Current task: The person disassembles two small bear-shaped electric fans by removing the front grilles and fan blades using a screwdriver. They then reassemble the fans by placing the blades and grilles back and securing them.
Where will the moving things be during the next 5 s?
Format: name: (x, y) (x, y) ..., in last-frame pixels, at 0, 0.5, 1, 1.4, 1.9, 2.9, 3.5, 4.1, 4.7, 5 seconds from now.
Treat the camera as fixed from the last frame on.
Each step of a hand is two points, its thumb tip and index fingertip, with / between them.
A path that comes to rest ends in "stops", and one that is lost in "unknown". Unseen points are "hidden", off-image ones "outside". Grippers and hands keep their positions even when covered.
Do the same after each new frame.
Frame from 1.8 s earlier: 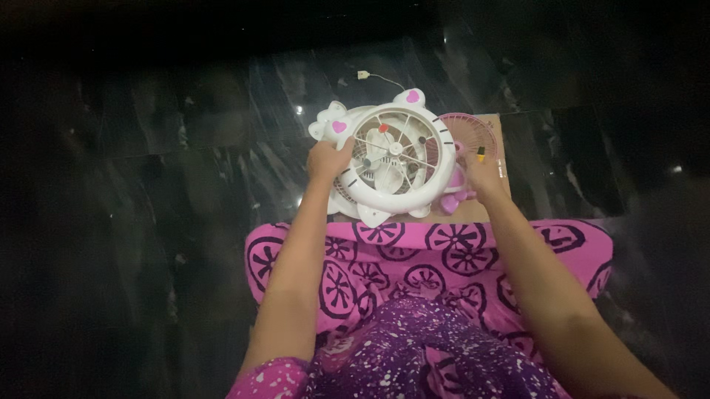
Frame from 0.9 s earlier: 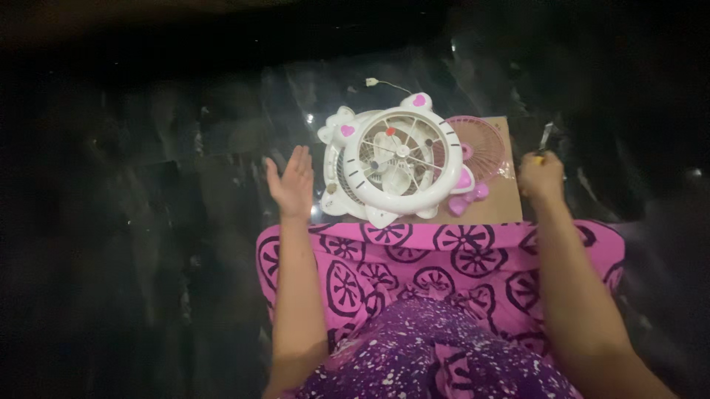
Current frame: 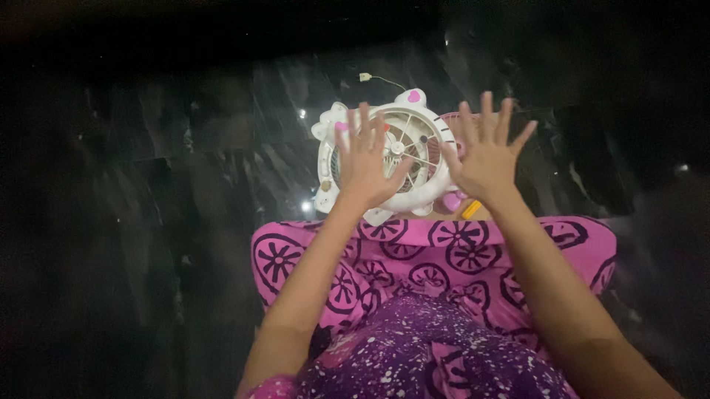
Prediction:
white bear-shaped fan front frame: (398, 150) (398, 150) (398, 150) (398, 150) (398, 150) (391, 148) (397, 125) (392, 139) (371, 122) (362, 113)
pink round fan grille: (453, 135) (453, 135) (453, 135) (453, 135) (453, 135) (453, 135) (453, 135) (453, 135) (453, 135) (457, 155)
small white hub cap: (398, 147) (398, 147) (398, 147) (398, 147) (398, 147) (392, 145) (401, 118) (398, 135) (375, 116) (364, 107)
left hand: (406, 163)/(376, 115) (282, 149)/(339, 123) (329, 146)/(328, 123) (360, 192)/(318, 152) (234, 187)/(268, 158) (347, 154)/(336, 147) (319, 132)/(340, 127) (347, 179)/(365, 169) (327, 169)/(348, 132) (314, 169)/(336, 115)
right hand: (443, 146)/(468, 107) (554, 136)/(514, 109) (519, 129)/(500, 105) (467, 173)/(490, 135) (613, 162)/(564, 131) (445, 154)/(449, 145) (456, 111)/(462, 102) (433, 107)/(444, 83) (496, 85)/(493, 90) (490, 163)/(503, 166)

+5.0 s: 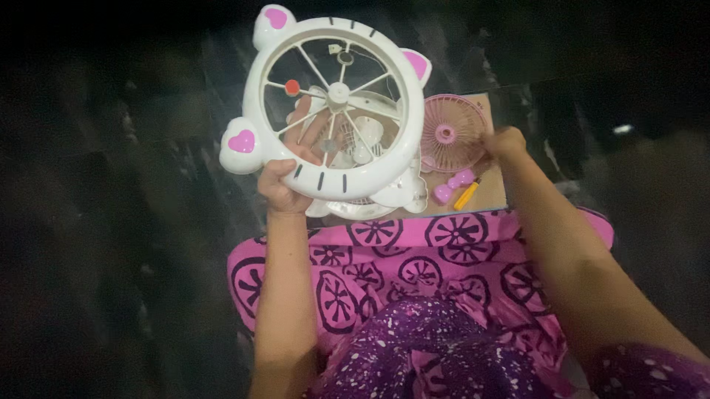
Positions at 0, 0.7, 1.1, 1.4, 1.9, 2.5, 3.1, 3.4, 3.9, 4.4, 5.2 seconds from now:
white bear-shaped fan front frame: (336, 100) (350, 104) (348, 104) (329, 96) (306, 93) (316, 95) (336, 106) (344, 114) (337, 106) (316, 96) (331, 103)
pink round fan grille: (448, 133) (503, 103) (506, 126) (462, 129) (404, 158) (407, 161) (389, 160) (389, 160) (389, 160) (389, 160) (348, 70)
small white hub cap: (338, 92) (356, 92) (352, 92) (330, 86) (308, 81) (318, 83) (343, 95) (359, 101) (471, 90) hidden hidden
left hand: (287, 167)/(310, 98) (303, 163)/(325, 100) (298, 163)/(322, 100) (282, 165)/(300, 92) (263, 165)/(276, 87) (271, 163)/(288, 90) (294, 167)/(315, 96) (306, 170)/(332, 101) (288, 169)/(311, 97) (268, 170)/(282, 92) (293, 165)/(314, 99)
right hand: (482, 137)/(495, 139) (558, 102)/(554, 107) (550, 115)/(548, 117) (518, 133)/(510, 137) (447, 165)/(442, 169) (433, 156)/(439, 143) (388, 111)/(396, 90) (355, 114)/(358, 92) (463, 89)/(470, 84) (449, 124)/(450, 128) (409, 112)/(408, 109)

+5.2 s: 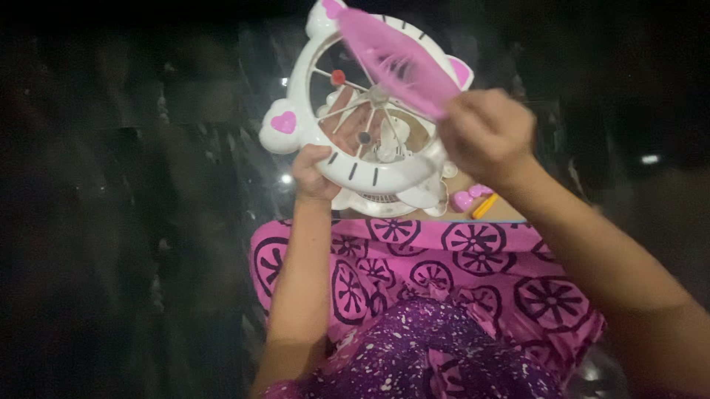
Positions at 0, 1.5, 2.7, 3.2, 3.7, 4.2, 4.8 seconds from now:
white bear-shaped fan front frame: (373, 96) (376, 101) (404, 121) stops
pink round fan grille: (397, 64) (381, 96) (404, 118) stops
small white hub cap: hidden (483, 145) (413, 111) stops
left hand: (325, 154)/(351, 94) (319, 156)/(326, 123) (346, 163)/(360, 134) (346, 164)/(357, 131) (348, 162)/(359, 136) (347, 163)/(359, 139) (347, 162)/(362, 135)
right hand: (444, 113)/(446, 110) (495, 127)/(500, 128) (416, 125)/(411, 105) (416, 129)/(407, 105) (412, 121)/(415, 100) (410, 122)/(411, 102) (416, 125)/(414, 103)

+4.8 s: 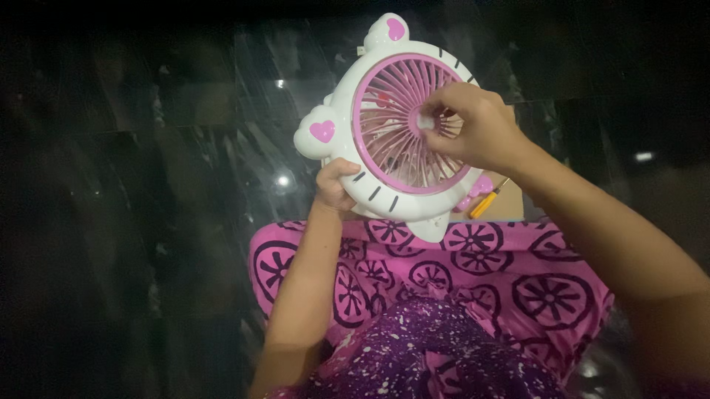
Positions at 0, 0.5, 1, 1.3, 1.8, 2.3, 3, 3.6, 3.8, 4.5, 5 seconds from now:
white bear-shaped fan front frame: (413, 125) (414, 128) (402, 118) (380, 115) (369, 119) (389, 140) (408, 114) (421, 125) stops
pink round fan grille: (415, 123) (416, 126) (405, 115) (383, 112) (372, 116) (390, 138) (411, 109) (426, 122) stops
small white hub cap: (426, 122) (427, 126) hidden hidden hidden hidden (490, 226) (435, 112) (428, 115) (425, 118) (424, 121)
left hand: (351, 168)/(365, 140) (351, 168)/(369, 138) (334, 166)/(347, 141) (310, 172)/(322, 121) (302, 176)/(314, 132) (317, 198)/(328, 164) (343, 166)/(361, 133) (362, 170)/(376, 149) (366, 168)/(378, 150) (366, 168)/(384, 156) (360, 167)/(375, 148)
right hand: (426, 133)/(425, 112) (430, 136)/(425, 114) (456, 120)/(460, 102) (481, 232)/(486, 241) (416, 242)/(424, 247) (385, 221)/(390, 219) (493, 235)/(488, 226) (437, 125)/(436, 103) (435, 123)/(431, 106) (436, 123)/(427, 106) (439, 128)/(428, 112)

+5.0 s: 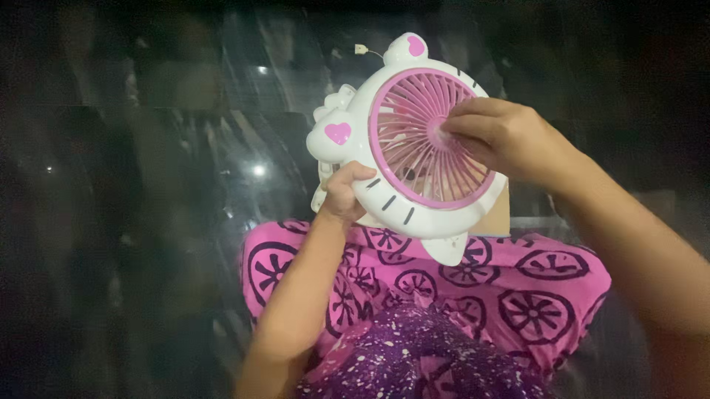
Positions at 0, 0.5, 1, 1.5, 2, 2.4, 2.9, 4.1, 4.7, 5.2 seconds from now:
white bear-shaped fan front frame: (429, 141) (429, 140) (431, 139) (429, 139) (434, 130) (395, 101) (405, 113) (451, 150) (454, 154) (427, 168)
pink round fan grille: (434, 137) (435, 137) (437, 136) (435, 136) (437, 127) (399, 97) (406, 108) (453, 147) (458, 152) (431, 166)
yellow-handled screwdriver: (484, 211) (484, 211) (484, 211) (484, 211) (484, 211) (484, 211) (485, 219) (526, 127) (512, 135) (477, 163)
small white hub cap: (444, 135) (444, 134) (449, 131) (450, 128) (451, 125) (405, 92) (409, 103) (460, 148) (466, 151) (435, 165)
left hand: (366, 172)/(382, 154) (366, 170)/(385, 156) (369, 170)/(385, 150) (368, 173)/(381, 152) (365, 169)/(382, 149) (315, 160)/(327, 122) (326, 159)/(335, 113) (367, 188)/(392, 148) (381, 189)/(379, 142) (362, 186)/(374, 164)
right hand: (457, 144)/(448, 127) (457, 142)/(447, 126) (461, 134)/(453, 118) (457, 146)/(443, 127) (457, 144)/(442, 119) (567, 132)/(559, 138) (482, 211)/(488, 224) (567, 135)/(549, 114) (559, 159)/(534, 126) (508, 188)/(503, 167)

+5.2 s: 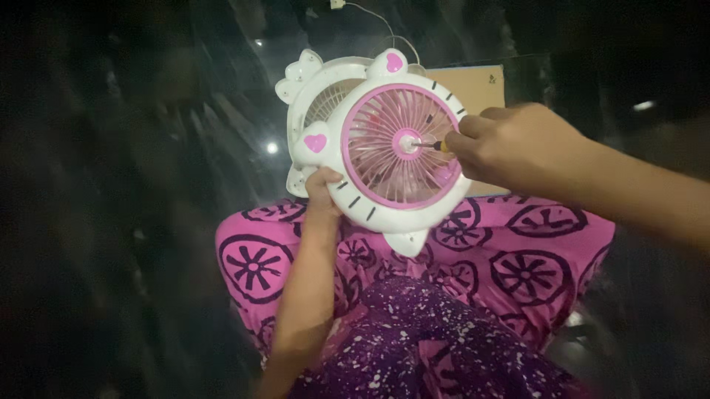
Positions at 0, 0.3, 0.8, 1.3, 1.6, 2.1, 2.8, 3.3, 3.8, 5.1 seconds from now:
white bear-shaped fan front frame: (402, 147) (387, 142) stops
pink round fan grille: (405, 145) (391, 140) stops
yellow-handled screwdriver: (435, 145) (424, 143) (420, 140) (412, 138) (406, 137) (405, 138) (400, 138) (399, 137) stops
small white hub cap: (409, 144) (397, 140) stops
left hand: (335, 174)/(347, 149) (329, 163)/(340, 144) (336, 142)/(335, 139) (341, 142)/(320, 141) (346, 146)/(318, 142) (349, 150)/(325, 143) stops
right hand: (472, 168)/(465, 146) (445, 154)/(445, 142) (439, 150)/(437, 138) (431, 146)/(431, 135) (426, 146)/(427, 134) (427, 143)/(430, 133) (425, 142)/(423, 135) (407, 133)/(428, 111) (420, 130)/(431, 125) (395, 126)/(416, 97)

